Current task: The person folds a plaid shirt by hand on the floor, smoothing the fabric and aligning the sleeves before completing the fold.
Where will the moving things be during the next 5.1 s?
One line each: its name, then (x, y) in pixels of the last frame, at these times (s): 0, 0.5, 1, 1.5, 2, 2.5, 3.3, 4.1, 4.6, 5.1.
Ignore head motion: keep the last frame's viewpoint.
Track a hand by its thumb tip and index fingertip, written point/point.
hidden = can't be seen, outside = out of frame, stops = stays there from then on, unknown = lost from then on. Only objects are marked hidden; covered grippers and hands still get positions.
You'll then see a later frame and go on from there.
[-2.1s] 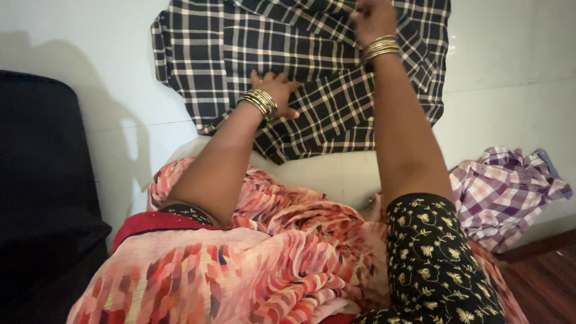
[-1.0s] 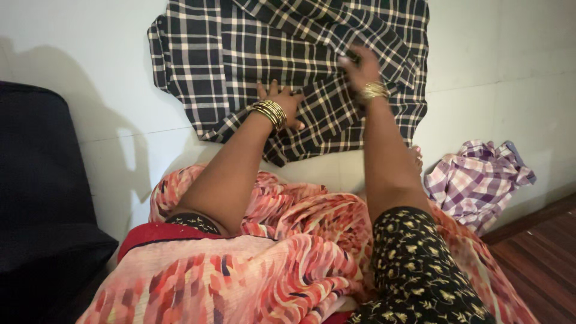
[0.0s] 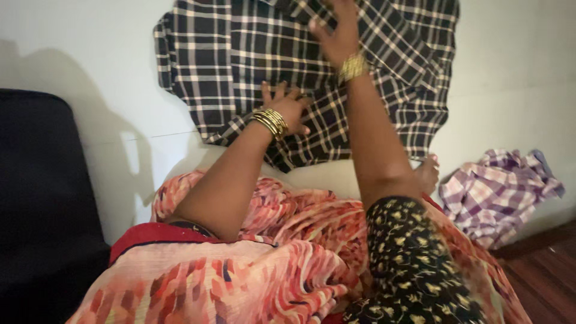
black and cream plaid shirt: (306, 59) (310, 61) (312, 67) (305, 61) (307, 62) (307, 64) (313, 69) (321, 69) (300, 77) (320, 79)
left hand: (307, 135)/(310, 102) (292, 115)/(298, 67) (292, 144)/(308, 86) (288, 146)/(305, 88) (288, 147)/(306, 88) (286, 144)/(305, 84) (272, 97)/(261, 60) (272, 91)/(264, 51) (265, 80)/(251, 45) (267, 130)/(271, 91)
right hand: (313, 23)/outside (373, 100)/(403, 79) (365, 93)/(383, 75) (430, 61)/(449, 63) (452, 56)/(467, 55) (434, 78)/(462, 73) (339, 115)/(366, 97) (357, 84)/(364, 70) (353, 113)/(375, 98) (370, 112)/(393, 96)

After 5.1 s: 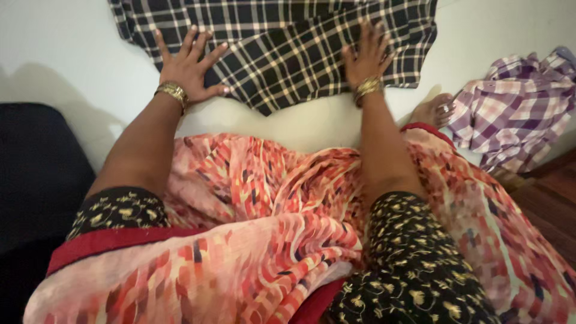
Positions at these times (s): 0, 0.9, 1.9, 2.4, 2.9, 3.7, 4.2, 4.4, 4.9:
black and cream plaid shirt: (275, 20) (278, 6) (279, 17) (278, 17) (277, 17) (280, 4) (280, 9) (278, 21) (273, 28)
left hand: (228, 90)/(223, 46) (226, 92)/(222, 45) (238, 99)/(235, 69) (235, 97)/(240, 91) (224, 62)/(218, 54) (258, 66)/(257, 36) (262, 70)/(260, 40) (255, 74)/(254, 49) outside
right hand: (342, 47)/(365, 22) (391, 13)/outside (406, 61)/(413, 50) (402, 84)/(404, 79) (431, 6)/outside (354, 1)/outside (369, 27)/(392, 4) (370, 49)/(387, 31) outside

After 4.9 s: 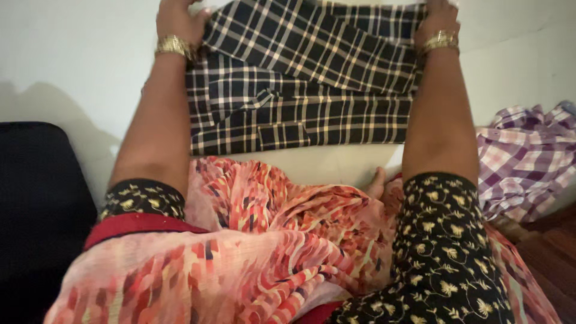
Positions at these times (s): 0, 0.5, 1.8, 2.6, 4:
black and cream plaid shirt: (297, 79) (296, 75) (288, 79) (281, 84) (287, 81)
right hand: (421, 27)/(427, 9) (446, 29)/(446, 19) (446, 58)/(452, 58) (423, 68)/(430, 68) (417, 90)/(427, 81)

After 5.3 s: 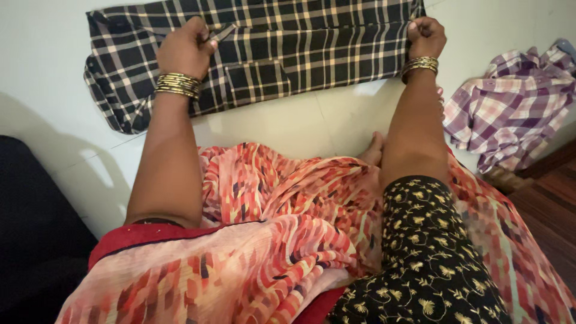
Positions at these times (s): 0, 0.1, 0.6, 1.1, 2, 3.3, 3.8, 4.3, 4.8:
black and cream plaid shirt: (256, 50) (255, 52) (255, 45) (255, 44) (266, 41) (264, 42) (263, 26) stops
left hand: (215, 42)/(203, 36) (214, 45)/(201, 40) (248, 62)/(245, 38) (247, 60)/(244, 27) (234, 60)/(223, 16) (219, 37)/(202, 42) (193, 41)/(181, 31) (173, 89)/(152, 76) (159, 96)/(133, 80)
right hand: (411, 24)/(417, 21) (409, 27)/(412, 21) (409, 17)/(415, 17) (263, 74)/(260, 48) (363, 36)/(383, 12) (364, 35)/(385, 12) (368, 22)/outside stops

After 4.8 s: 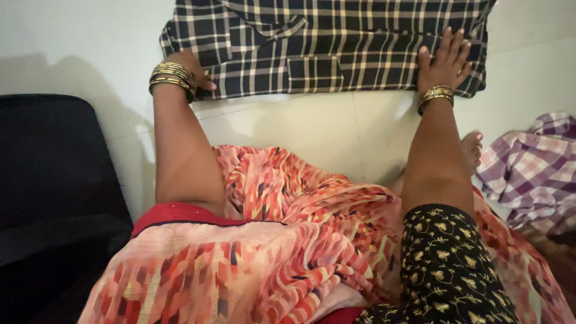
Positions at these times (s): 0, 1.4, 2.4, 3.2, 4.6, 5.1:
black and cream plaid shirt: (324, 40) (295, 39) (292, 37) (278, 54) (243, 44) (241, 45)
left hand: (213, 88)/(193, 70) (315, 50)/(294, 9) (315, 46)/(296, 6) (312, 36)/(300, 19) (290, 17)/outside (310, 66)/(306, 10)
right hand: (422, 49)/(449, 29) (307, 52)/(321, 17) outside (425, 35)/(450, 16) (306, 80)/(347, 38) (362, 24)/(382, 6)

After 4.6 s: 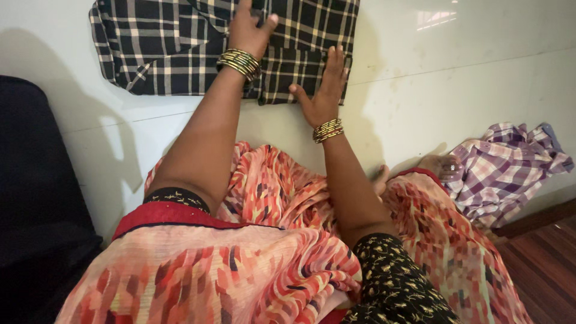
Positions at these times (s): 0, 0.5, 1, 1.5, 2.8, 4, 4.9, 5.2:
black and cream plaid shirt: (225, 40) (223, 41) (227, 41) (227, 40) (305, 45) (326, 51) (307, 67) (303, 69)
left hand: (276, 18)/outside (294, 71)/(294, 14) (294, 74)/(278, 5) (288, 71)/(270, 3) (239, 50)/(250, 23) (289, 35)/(279, 24) (282, 39)/(263, 35) (273, 25)/(263, 20)
right hand: (290, 86)/(335, 49) (350, 36)/(368, 20) outside outside (315, 115)/(298, 104) (374, 50)/(382, 43) (284, 100)/(287, 69) (355, 64)/(367, 45)

